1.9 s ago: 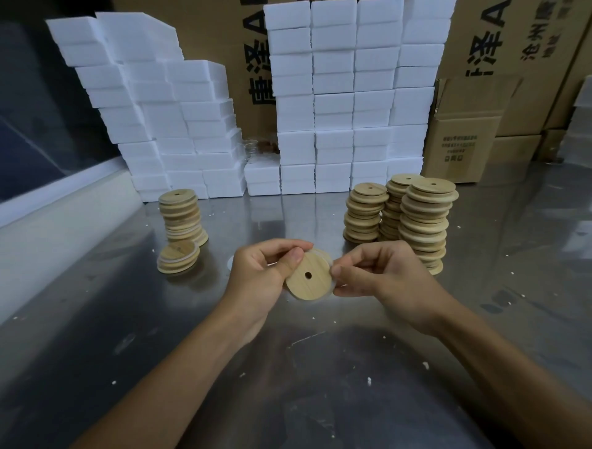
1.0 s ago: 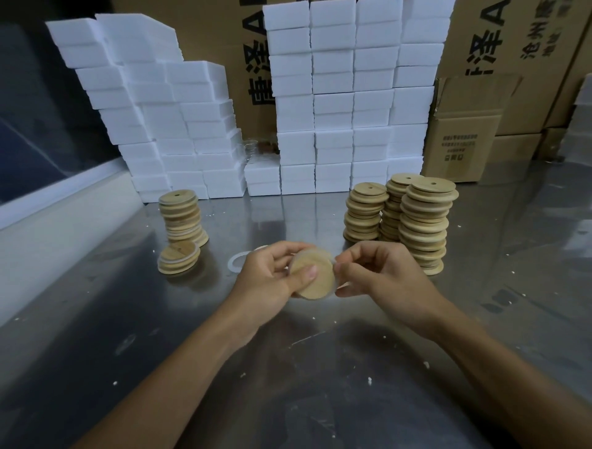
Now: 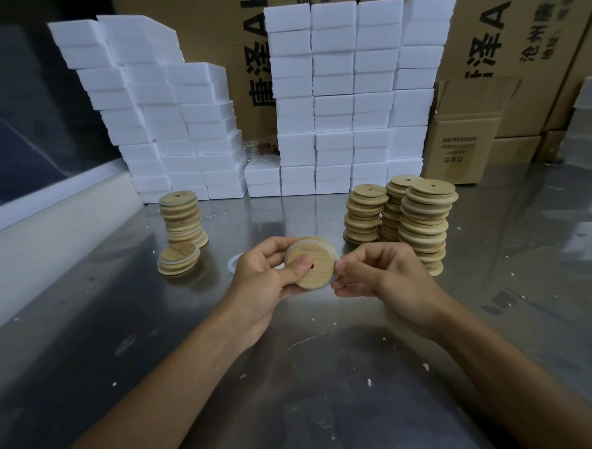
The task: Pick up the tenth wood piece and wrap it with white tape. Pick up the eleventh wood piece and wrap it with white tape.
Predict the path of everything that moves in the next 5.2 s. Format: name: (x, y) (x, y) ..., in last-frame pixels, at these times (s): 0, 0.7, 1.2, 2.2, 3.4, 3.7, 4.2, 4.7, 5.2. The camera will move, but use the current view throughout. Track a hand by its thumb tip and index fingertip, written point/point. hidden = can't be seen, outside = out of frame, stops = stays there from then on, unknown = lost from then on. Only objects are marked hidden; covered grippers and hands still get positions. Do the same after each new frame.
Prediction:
round wooden lid with hole: (311, 264) (315, 268) (314, 259) (212, 234) (181, 246) (176, 246) stops
white translucent ring: (313, 264) (316, 269) (314, 260) (212, 237) (183, 246) (176, 248) stops
round wooden lid with hole: (432, 190) (432, 190) (432, 190) (432, 190) (432, 190) (432, 190) (429, 190) (424, 186) (348, 235)
left hand: (309, 260)/(305, 245) (312, 266)/(310, 255) (306, 259)/(307, 255) (209, 236)/(202, 233) (174, 239)/(167, 253) (282, 275)/(271, 270) (280, 280)/(269, 267) (276, 275)/(263, 257) (257, 267)/(254, 254)
right hand: (337, 268)/(336, 274) (339, 260)/(336, 266) (334, 263)/(336, 270) (352, 252)/(348, 256) (359, 249)/(355, 250) (405, 219)/(409, 211) (412, 207)/(432, 188) (419, 194)/(431, 179) (351, 244)/(352, 232)

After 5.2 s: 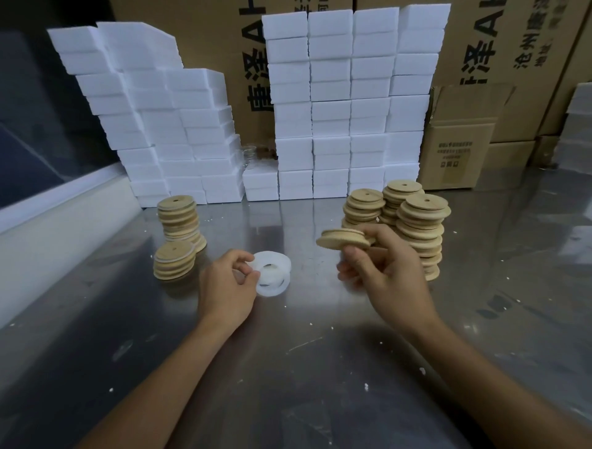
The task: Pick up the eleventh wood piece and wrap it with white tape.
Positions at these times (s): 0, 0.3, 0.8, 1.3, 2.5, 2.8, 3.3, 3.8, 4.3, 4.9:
round wooden lid with hole: (344, 240) (338, 251) (341, 256) (334, 264) (322, 266) (320, 266) (315, 269) (314, 275) (311, 278) (310, 279)
white translucent ring: hidden hidden hidden (274, 244) (316, 265) (312, 266) (315, 270) (308, 278) stops
left hand: (255, 272)/(252, 259) (271, 273)/(263, 269) (279, 288)/(276, 295) (269, 260)/(269, 268) (308, 267)/(302, 266) (300, 256)/(284, 243) (301, 258)/(310, 257) (310, 266)/(313, 258) (301, 262)/(307, 247) (303, 256)/(306, 256)
right hand: (347, 249)/(349, 237) (330, 267)/(338, 245) (342, 256)/(344, 258) (335, 266)/(333, 269) (324, 262)/(319, 269) (324, 259)/(316, 272) (322, 261)/(322, 278) (322, 268)/(329, 269) (327, 267)/(332, 272) (329, 269)/(329, 273)

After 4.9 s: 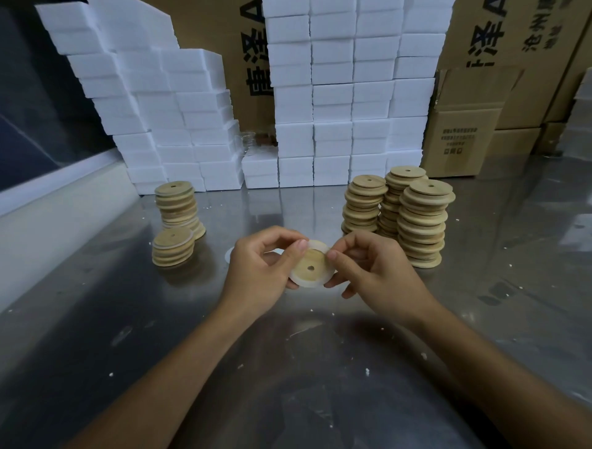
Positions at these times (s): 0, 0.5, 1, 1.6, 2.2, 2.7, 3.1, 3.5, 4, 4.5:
round wooden lid with hole: (311, 265) (311, 266) (315, 268) (316, 270) (316, 268) (311, 252) (309, 266) (307, 260) (305, 257) (312, 260)
white translucent ring: (311, 264) (311, 266) (315, 272) (316, 275) (317, 271) (311, 251) (308, 266) (306, 260) (305, 255) (313, 260)
left hand: (304, 241)/(307, 241) (304, 243)/(309, 243) (305, 249)/(305, 254) (303, 253)/(300, 256) (307, 248)/(312, 248) (302, 240)/(296, 242) (311, 253)/(313, 241) (312, 246)/(316, 229) (306, 241)/(311, 225) (313, 260)/(312, 240)
right hand: (330, 255)/(330, 259) (332, 255)/(332, 260) (333, 257)/(336, 262) (332, 259)/(335, 265) (336, 262)/(340, 268) (334, 250)/(334, 257) (331, 259)/(330, 263) (328, 256)/(329, 263) (329, 260)/(329, 267) (334, 252)/(333, 257)

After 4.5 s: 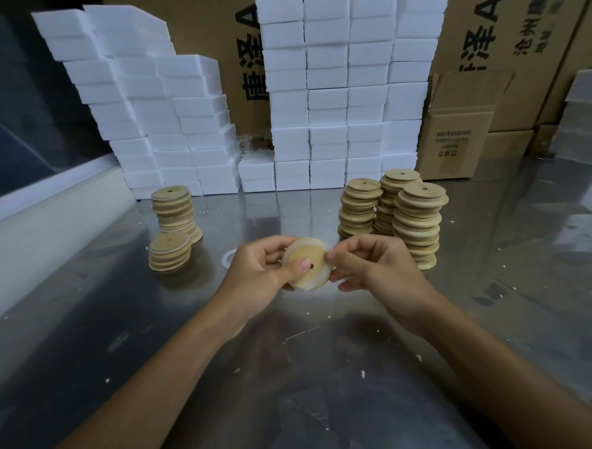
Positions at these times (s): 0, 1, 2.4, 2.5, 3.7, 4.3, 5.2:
round wooden lid with hole: (308, 264) (308, 258) (306, 251) (307, 251) (304, 263) (301, 253) (301, 254)
white translucent ring: (309, 264) (309, 259) (306, 251) (307, 252) (305, 264) (302, 254) (301, 254)
left hand: (309, 263)/(308, 243) (308, 259)/(303, 247) (300, 247)/(299, 244) (302, 247)/(300, 246) (303, 256)/(309, 246) (300, 249)/(298, 242) (305, 252)/(295, 245)
right hand: (329, 256)/(328, 260) (332, 259)/(333, 266) (329, 262)/(328, 266) (331, 267)/(330, 269) (329, 267)/(329, 271) (323, 261)/(324, 273) (326, 257)/(326, 266)

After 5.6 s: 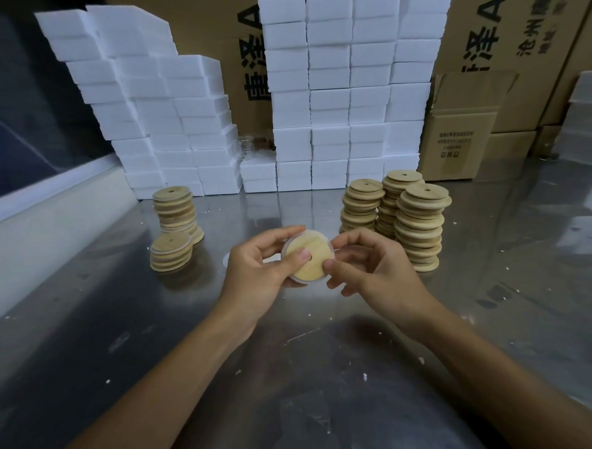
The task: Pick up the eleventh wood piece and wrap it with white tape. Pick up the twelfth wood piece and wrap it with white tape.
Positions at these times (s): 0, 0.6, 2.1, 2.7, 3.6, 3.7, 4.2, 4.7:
round wooden lid with hole: (308, 256) (313, 249) (160, 231) (166, 238) (167, 232) stops
white translucent ring: (308, 256) (313, 249) (160, 234) (166, 240) stops
round wooden lid with hole: (426, 193) (426, 193) (426, 193) (426, 193) (423, 194) (423, 195) (383, 201) (343, 242)
left hand: (309, 250)/(305, 229) (292, 249)/(288, 253) (148, 234)/(145, 235) (175, 236)/(165, 224) (233, 254)/(228, 248) (259, 266)/(253, 258) (280, 280)/(275, 282) (265, 243)/(271, 251)
right hand: (326, 263)/(330, 251) (319, 260)/(332, 240) (340, 245)/(339, 245) (339, 247)/(338, 248) (405, 205)/(423, 191) (407, 203)/(426, 192) (369, 211)/(391, 197) (332, 245)/(345, 237)

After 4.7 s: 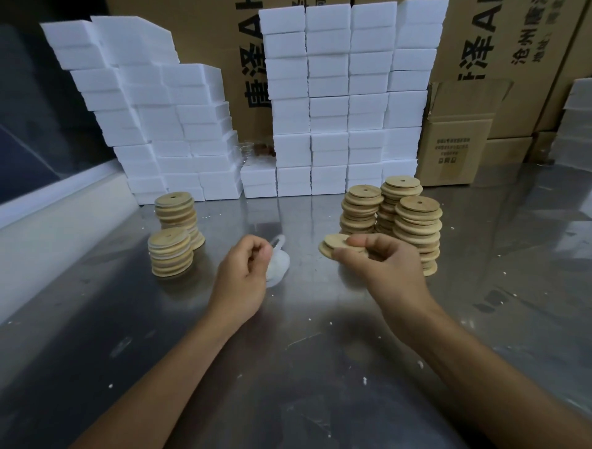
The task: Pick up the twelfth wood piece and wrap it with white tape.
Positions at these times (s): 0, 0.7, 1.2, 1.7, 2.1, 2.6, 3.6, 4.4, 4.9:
round wooden lid with hole: (342, 247) (326, 273) (319, 268) (315, 274) (308, 269) (306, 263) (305, 270) (312, 278) (306, 272)
white translucent ring: (275, 246) (307, 274) (315, 265) (312, 265) (308, 264) (306, 260) (303, 275) (313, 275) (306, 273)
left hand: (266, 248)/(272, 256) (301, 245)/(316, 249) (312, 254)/(314, 246) (300, 252)/(302, 246) (292, 249)/(297, 242) (287, 246)/(291, 242) (309, 263)/(309, 252) (322, 272)/(314, 256) (309, 260)/(314, 243)
right hand: (332, 250)/(344, 242) (320, 249)/(317, 268) (330, 252)/(325, 255) (329, 254)/(329, 259) (329, 262)/(329, 268) (324, 266)/(325, 273) (321, 287)/(327, 289) (328, 262)/(325, 266) (331, 269)/(331, 275)

